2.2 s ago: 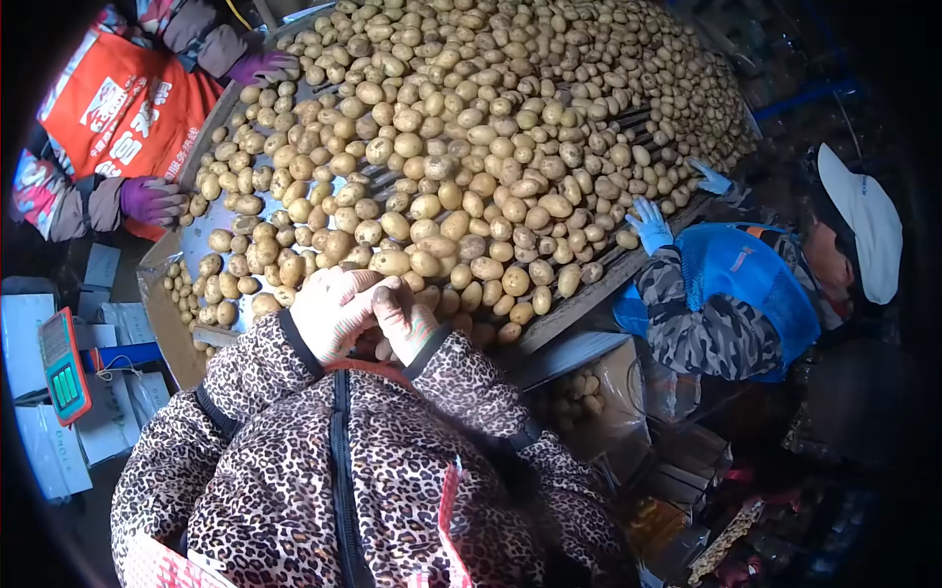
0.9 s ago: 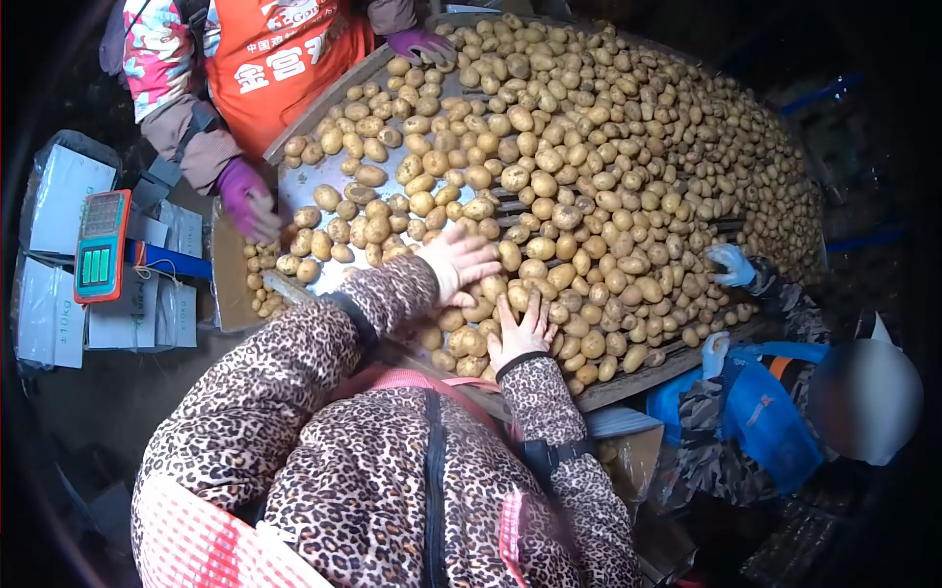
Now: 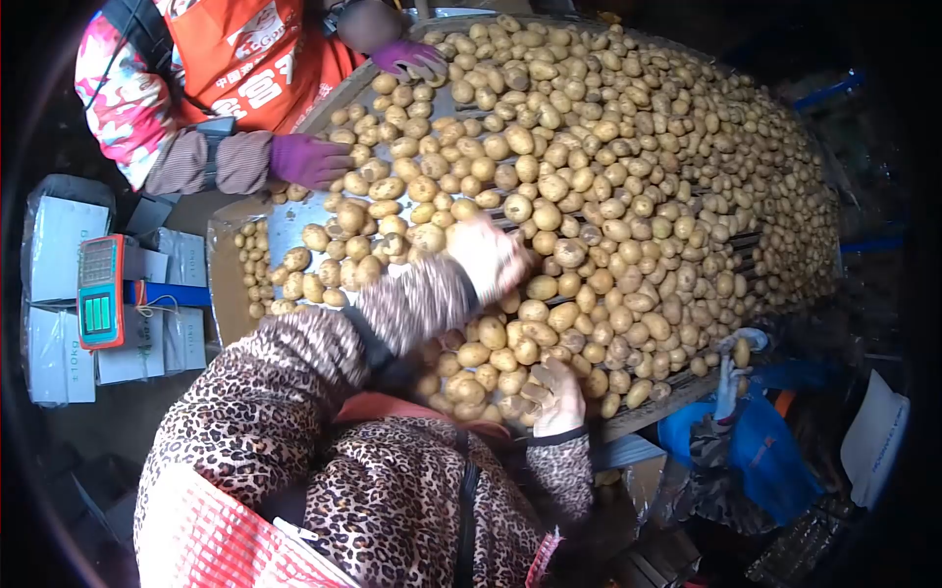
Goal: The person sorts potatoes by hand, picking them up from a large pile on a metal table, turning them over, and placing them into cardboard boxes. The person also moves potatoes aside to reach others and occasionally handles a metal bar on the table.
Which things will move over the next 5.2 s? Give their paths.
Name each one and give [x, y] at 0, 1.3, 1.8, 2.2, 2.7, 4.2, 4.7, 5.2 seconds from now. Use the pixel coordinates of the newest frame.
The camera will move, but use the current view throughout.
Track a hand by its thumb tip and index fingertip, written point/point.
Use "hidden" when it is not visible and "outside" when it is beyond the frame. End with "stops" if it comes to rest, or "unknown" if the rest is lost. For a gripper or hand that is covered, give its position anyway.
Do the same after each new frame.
handful of yellow potatoes: [539, 394] [548, 507] [517, 500] [510, 483] [473, 529] hidden hidden hidden
left hand: [516, 267]/[500, 268] [475, 383]/[498, 373] [476, 276]/[482, 243] [436, 408]/[468, 383] [441, 295]/[445, 278] [446, 422]/[452, 413] [418, 420]/[426, 410] [393, 365]/[405, 358]
right hand: [568, 368]/[549, 359] [578, 485]/[553, 472] [526, 473]/[513, 460] [526, 476]/[508, 454] [488, 529]/[478, 520] [646, 533]/[646, 520] [511, 376]/[549, 331] [545, 311]/[545, 288]

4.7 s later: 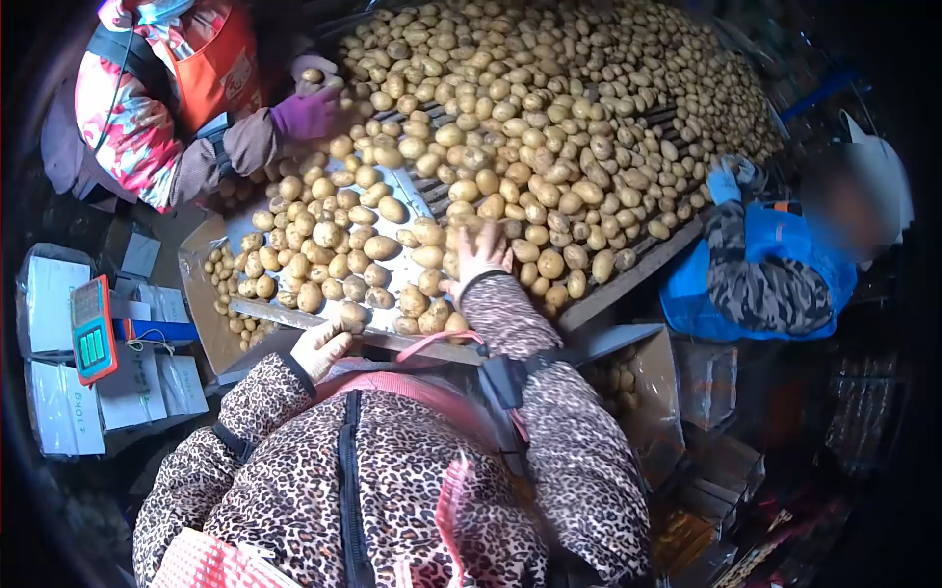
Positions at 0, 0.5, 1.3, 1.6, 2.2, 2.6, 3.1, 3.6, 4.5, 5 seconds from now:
handful of yellow potatoes: hidden hidden [389, 289] [389, 335] [372, 306] hidden hidden hidden hidden hidden
handful of yellow potatoes: hidden hidden hidden hidden hidden hidden [375, 262] [375, 265] [360, 243] [351, 300]
yellow potato: hidden hidden hidden hidden hidden hidden hidden hidden [435, 202] [379, 287]
left hand: [350, 335]/[360, 330] [318, 289]/[330, 284] [395, 299]/[382, 269] [390, 289]/[388, 283] [356, 275]/[363, 281] [259, 370]/[266, 346] [371, 223]/[394, 229] [387, 233]/[407, 224] [341, 200]/[386, 201] [346, 289]/[379, 268]
right hand: [445, 283]/[465, 224] [452, 203]/[447, 186] [417, 249]/[376, 275] [414, 266]/[390, 286] [380, 264]/[368, 286] [428, 253]/[438, 237] [417, 206]/[419, 198] [429, 216]/[428, 187] [434, 206]/[434, 179] [388, 310]/[391, 269]

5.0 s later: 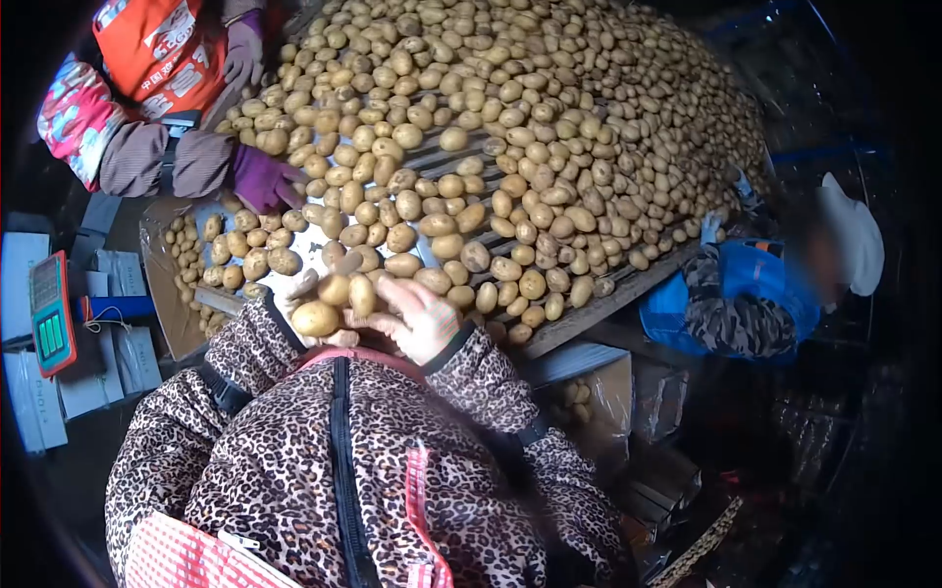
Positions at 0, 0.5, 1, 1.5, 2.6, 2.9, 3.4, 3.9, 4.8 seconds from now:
handful of yellow potatoes: [330, 304] [156, 319] hidden hidden hidden hidden hidden hidden hidden
yellow potato: [362, 295] [159, 297] hidden hidden hidden hidden hidden hidden hidden
handful of yellow potatoes: hidden hidden hidden hidden [369, 286] [391, 276] [373, 273] [371, 283] [341, 291]
left hand: [328, 295]/[361, 271] [141, 305]/[157, 296] [324, 271]/[347, 265] [476, 260]/[456, 256] [389, 262]/[400, 261] [416, 251]/[435, 240] [401, 242]/[419, 243] [392, 236]/[412, 240] [351, 296]/[375, 272]
right hand: [369, 321]/[378, 280] [516, 255]/[539, 249] [441, 288]/[451, 263] [470, 308]/[477, 296] [514, 196]/[528, 193] [480, 219]/[481, 208] [540, 228]/[553, 222] [576, 243]/[582, 236] [390, 267]/[381, 235]

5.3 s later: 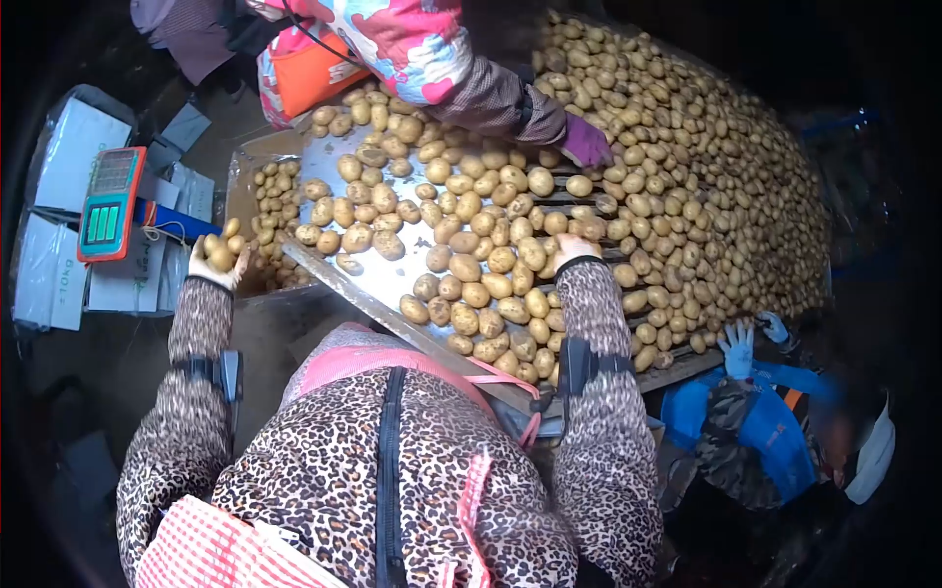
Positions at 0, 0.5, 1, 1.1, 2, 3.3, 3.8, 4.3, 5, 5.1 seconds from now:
handful of yellow potatoes: hidden hidden hidden hidden [438, 294] [450, 305] [453, 292] [263, 262] hidden hidden
yellow potato: hidden hidden hidden hidden hidden [657, 346] [474, 302] hidden hidden hidden
left hand: [205, 233]/[235, 227] [435, 282]/[466, 264] [451, 211]/[482, 193] [437, 243]/[462, 227] [460, 274]/[469, 278] [474, 287]/[486, 286] [458, 253]/[492, 270] [235, 244]/[258, 237] [437, 300]/[451, 287] [435, 300]/[450, 289]
right hand: [560, 246]/[562, 234] [592, 294]/[589, 271] [571, 364]/[589, 345] [580, 359]/[602, 339] [566, 298]/[586, 266] [671, 339]/[659, 332] [533, 280]/[539, 253] [562, 308]/[554, 296] [646, 255]/[659, 245] [638, 255]/[657, 250]

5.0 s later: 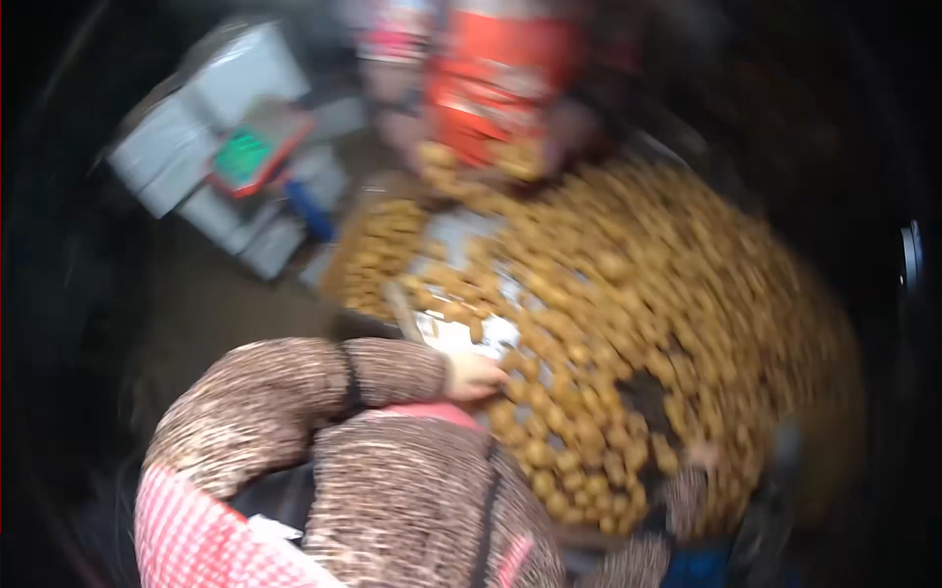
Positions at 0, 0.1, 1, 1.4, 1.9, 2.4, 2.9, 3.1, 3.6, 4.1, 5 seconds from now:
handful of yellow potatoes: hidden hidden hidden [583, 418] [567, 405] [544, 405] [544, 408] [545, 416] [550, 428] [559, 434] [519, 394]
left hand: [487, 390]/[503, 385] [487, 389]/[503, 386] [528, 409]/[536, 407] [604, 403]/[603, 416] [588, 398]/[587, 410] [565, 396]/[564, 404] [566, 401]/[565, 411] [566, 406]/[565, 416] [574, 402]/[581, 423] [583, 411]/[586, 434] [524, 353]/[549, 379]
right hand: [675, 422]/[691, 417] [669, 420]/[687, 421] [660, 410]/[669, 409] [675, 421]/[682, 415] [670, 468]/[689, 462] [673, 490]/[684, 485] [686, 497]/[687, 494] [674, 489]/[679, 488] [597, 454]/[617, 442] [638, 489]/[645, 483] [556, 405]/[570, 381]

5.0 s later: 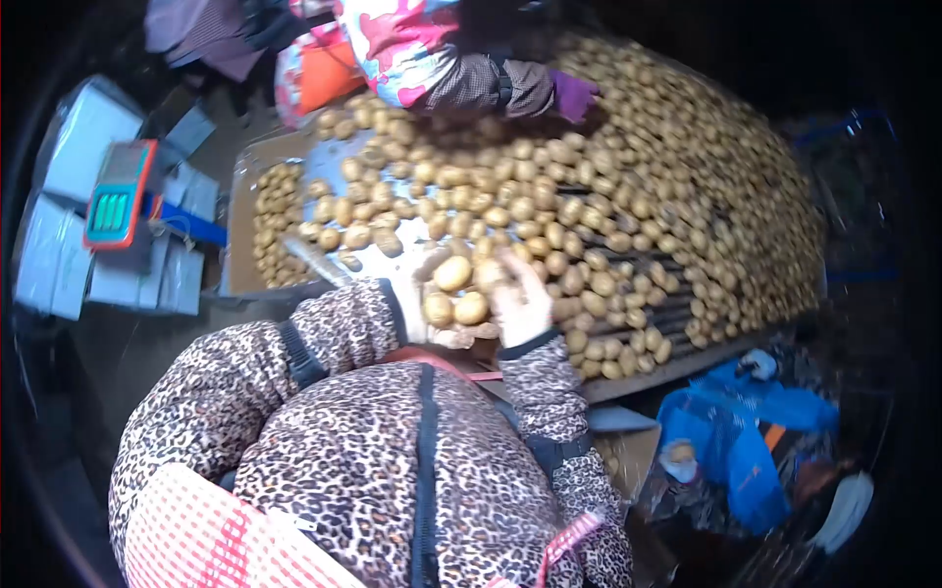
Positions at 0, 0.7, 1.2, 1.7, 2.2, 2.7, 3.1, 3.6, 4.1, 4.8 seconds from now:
handful of yellow potatoes: [453, 294] [258, 268] hidden hidden hidden hidden hidden hidden hidden hidden
left hand: [436, 248]/[478, 263] [236, 258]/[263, 245] [333, 249]/[345, 235] [427, 300]/[428, 299] [450, 316]/[448, 316] [431, 298]/[434, 298] [423, 303]/[433, 295] [419, 301]/[430, 297] [422, 298]/[433, 293] [414, 302]/[421, 295]
right hand: [499, 287]/[501, 254] [484, 279]/[484, 264] [570, 336]/[560, 320] [562, 377]/[613, 364] [522, 367]/[534, 330] [572, 328]/[585, 313] [583, 405]/[600, 387] [622, 368]/[646, 364] [549, 294]/[576, 266] [665, 353]/[668, 348]

